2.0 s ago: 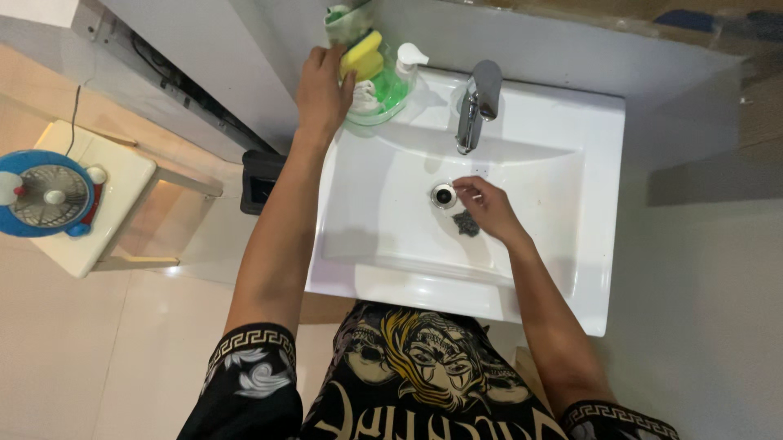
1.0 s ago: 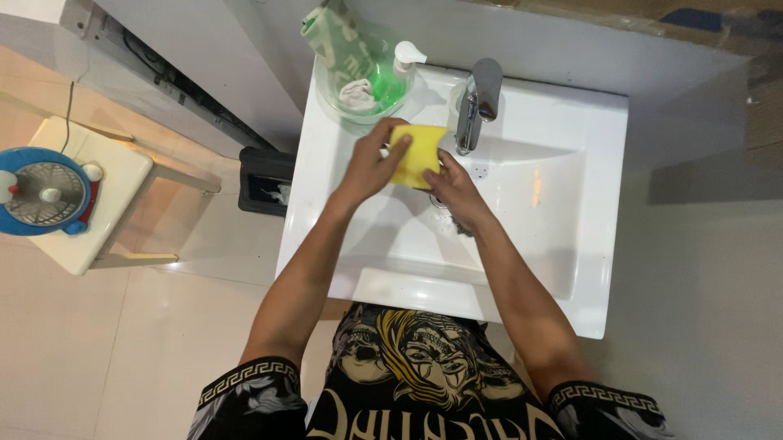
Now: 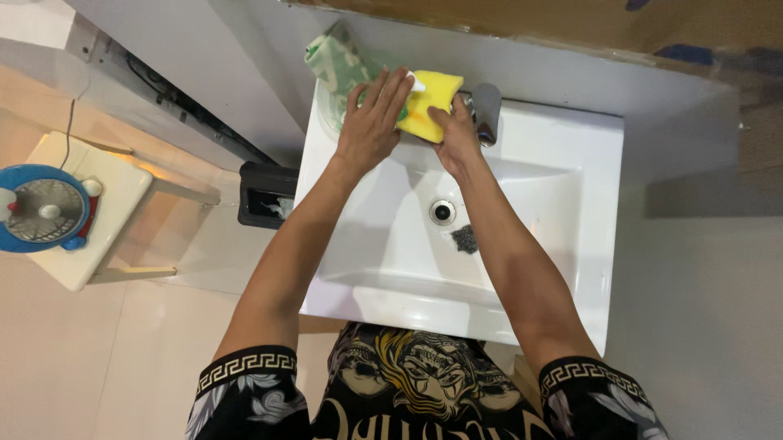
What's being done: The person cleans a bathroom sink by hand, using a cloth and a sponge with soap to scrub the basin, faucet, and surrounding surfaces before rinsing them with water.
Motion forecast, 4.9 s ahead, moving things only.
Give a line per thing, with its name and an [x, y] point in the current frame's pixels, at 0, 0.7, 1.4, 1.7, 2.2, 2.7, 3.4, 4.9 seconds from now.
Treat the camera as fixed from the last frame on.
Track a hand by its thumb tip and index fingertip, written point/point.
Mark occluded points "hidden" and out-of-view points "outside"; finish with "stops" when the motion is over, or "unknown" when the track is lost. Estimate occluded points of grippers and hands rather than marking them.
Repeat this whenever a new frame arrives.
yellow sponge: [431, 104] [418, 144] [461, 189] [460, 188] [493, 191] [521, 188] [546, 128] [535, 98]
left hand: [387, 124]/[409, 76] [370, 135]/[397, 81] [487, 131]/[499, 122] [485, 128]/[508, 116] [455, 175]/[462, 156] [454, 208]/[464, 196] [451, 218]/[457, 213] [439, 219]/[444, 215]
right hand: [430, 106]/[436, 86] [428, 145]/[424, 128] [470, 192]/[464, 170] [469, 189]/[464, 168] [488, 197]/[499, 172] [522, 177]/[519, 175] [557, 112]/[541, 125] [513, 103]/[532, 90]

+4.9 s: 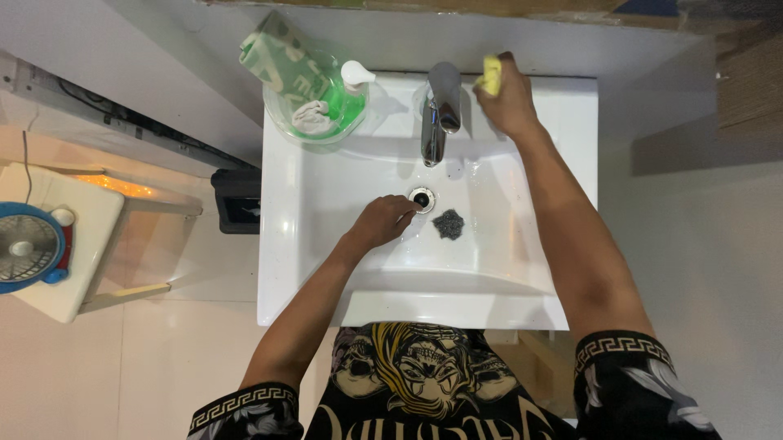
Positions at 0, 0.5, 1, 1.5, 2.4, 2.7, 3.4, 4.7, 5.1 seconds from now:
yellow sponge: [492, 77] [488, 76] [501, 102] [490, 95] [481, 111] [518, 98] [495, 110] [567, 129] [572, 162]
left hand: [412, 213]/[416, 209] [410, 171]/[419, 156] [417, 166]/[423, 125] [416, 165]/[422, 123] [420, 169]/[422, 123] [419, 172]/[417, 124] [420, 164]/[419, 123] [412, 162]/[411, 122] [418, 164]/[413, 120]
right hand: [469, 85]/[489, 70] [492, 95]/[489, 64] [465, 120]/[480, 92] [477, 105]/[501, 73] [472, 141]/[472, 112] [509, 114]/[514, 103] [480, 104]/[490, 103] [558, 125]/[568, 125] [564, 156]/[575, 145]

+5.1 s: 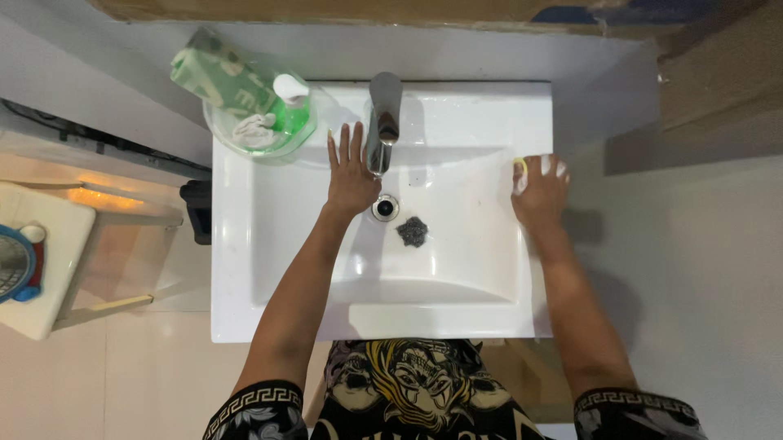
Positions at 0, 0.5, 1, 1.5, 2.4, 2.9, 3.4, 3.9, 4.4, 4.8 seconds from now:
yellow sponge: [529, 171] [527, 142] [510, 166] [518, 182] [502, 265] [493, 267] [415, 284] [408, 292] [401, 284] [329, 290]
left hand: [374, 178]/[366, 134] [373, 184]/[369, 139] [390, 235]/[391, 210] [381, 272]/[377, 262] [374, 268]/[371, 260] [371, 268]/[369, 260] [368, 266]/[366, 258] [350, 264]/[351, 253] [287, 261]/[289, 251] [285, 257]/[291, 248]
right hand: [520, 165]/[531, 154] [520, 148]/[530, 129] [500, 169]/[509, 157] [508, 185]/[521, 175] [489, 266]/[500, 252] [478, 268]/[490, 258] [401, 292]/[411, 282] [403, 311]/[394, 287] [387, 300]/[392, 289] [321, 309]/[324, 294]

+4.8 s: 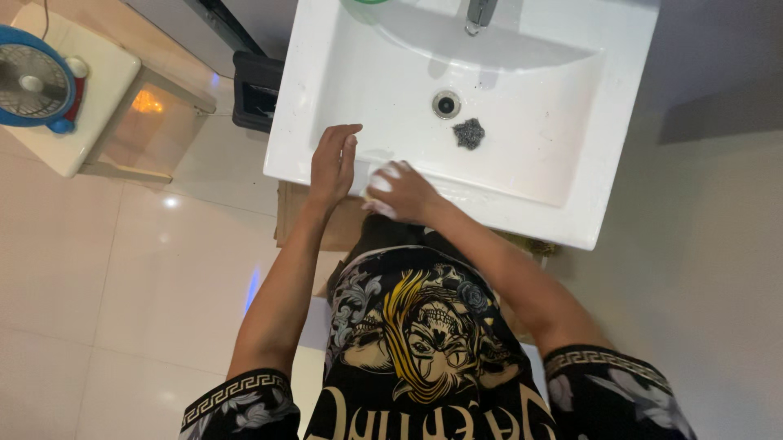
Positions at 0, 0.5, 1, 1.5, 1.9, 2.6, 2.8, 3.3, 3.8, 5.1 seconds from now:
yellow sponge: [380, 191] [383, 187] [382, 182] [324, 159] [301, 158] [293, 167] [277, 165] [277, 173] [326, 137] [339, 111]
left hand: [351, 137]/[358, 129] [346, 141]/[353, 129] [288, 142]/[299, 129] [327, 175]/[315, 157] [330, 177]/[311, 163] [310, 176]/[294, 169] [299, 178]/[280, 178] [283, 184]/[265, 184] [341, 142]/[328, 131] [350, 111]/[334, 102]
right hand: [369, 210]/[372, 194] [379, 209]/[374, 187] [364, 189]/[374, 186] [340, 192]/[335, 151] [437, 179]/[435, 169] [420, 176]/[414, 165] [336, 201]/[327, 172] [279, 141]/[269, 100] [539, 90]/[526, 90] [469, 44]/[453, 47]

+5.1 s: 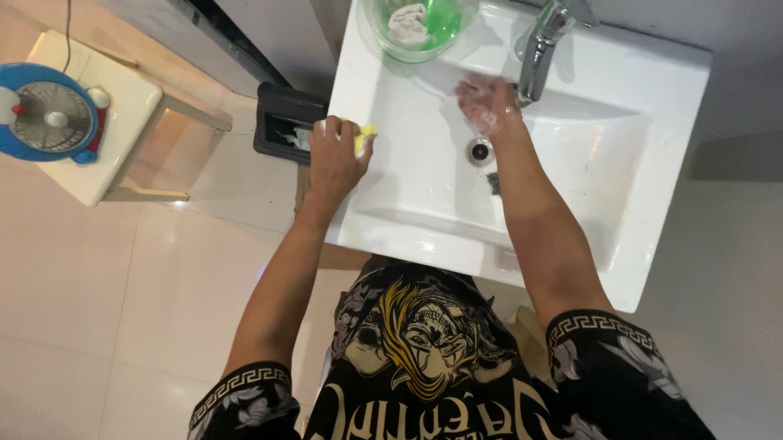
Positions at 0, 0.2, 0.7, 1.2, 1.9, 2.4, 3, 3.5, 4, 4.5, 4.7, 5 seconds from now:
yellow sponge: [360, 138] [358, 137] [355, 135] [349, 151] [351, 180] [432, 222] [363, 162] [355, 160] [362, 141] [351, 144] [373, 104] [371, 107]
clear plastic tub holding soap bottle, refill pouch and cloth: [416, 17] [416, 17] [416, 17] [416, 17] [416, 17] [416, 17] [416, 17] [416, 17] [416, 17] [433, 35] [493, 64] [523, 101]
chrome faucet lever: [575, 10] [575, 10] [575, 10] [575, 10] [575, 10] [575, 10] [575, 10] [573, 29] stops
left hand: [370, 138]/[356, 130] [369, 137]/[355, 130] [363, 141]/[353, 129] [356, 156]/[344, 147] [367, 169]/[353, 177] [449, 232]/[432, 216] [373, 181]/[372, 163] [366, 185]/[358, 160] [367, 145]/[359, 136] [365, 175]/[357, 142] [382, 118]/[374, 102] [385, 119]/[379, 106]
right hand: [481, 78]/[466, 81] [473, 108]/[456, 111] [452, 129]/[439, 137] [458, 143]/[446, 154] [543, 203]/[554, 218] [531, 177]/[528, 177] [537, 118]/[534, 107] [553, 92]/[563, 56] [444, 45]/[477, 40] [456, 52]/[448, 57] [519, 94]/[498, 89] [551, 137]/[527, 119]

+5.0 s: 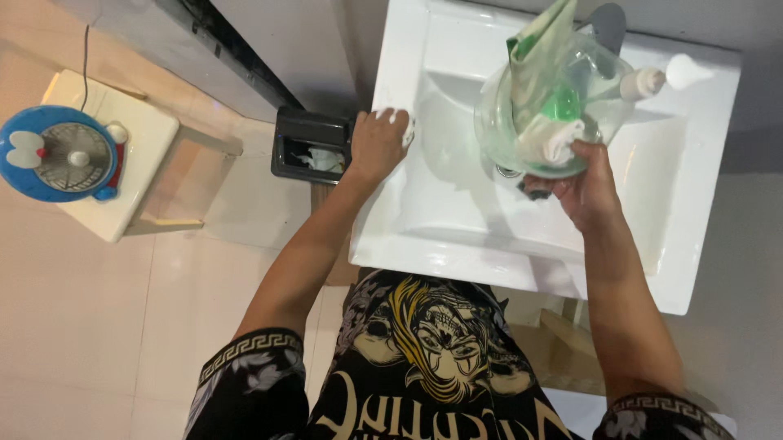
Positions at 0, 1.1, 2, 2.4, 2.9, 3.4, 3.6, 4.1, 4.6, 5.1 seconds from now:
yellow sponge: [394, 125] [408, 39] [401, 36] [401, 18] [419, 93] [421, 138] [420, 142] [401, 33] [462, 45] [506, 45]
clear plastic tub holding soap bottle, refill pouch and cloth: [554, 108] [744, 123] [694, 69] stops
chrome faucet lever: [608, 24] [608, 24] [608, 24] [591, 6] [599, 12] stops
left hand: [407, 135]/[401, 123] [426, 70]/[413, 37] [419, 35]/[401, 25] [419, 12]/[403, 15] [430, 107]/[427, 88] [426, 154]/[428, 137] [428, 153]/[427, 137] [419, 52]/[412, 27] [486, 51]/[474, 40] [508, 71]/[518, 42]
right hand: [578, 142]/[551, 126] [768, 174]/[720, 150] outside [555, 69]/[570, 30] [584, 106]/[569, 99] [500, 36]/[474, 34] outside [539, 79]/[527, 76] [564, 168]/[554, 160] [564, 162]/[548, 157]

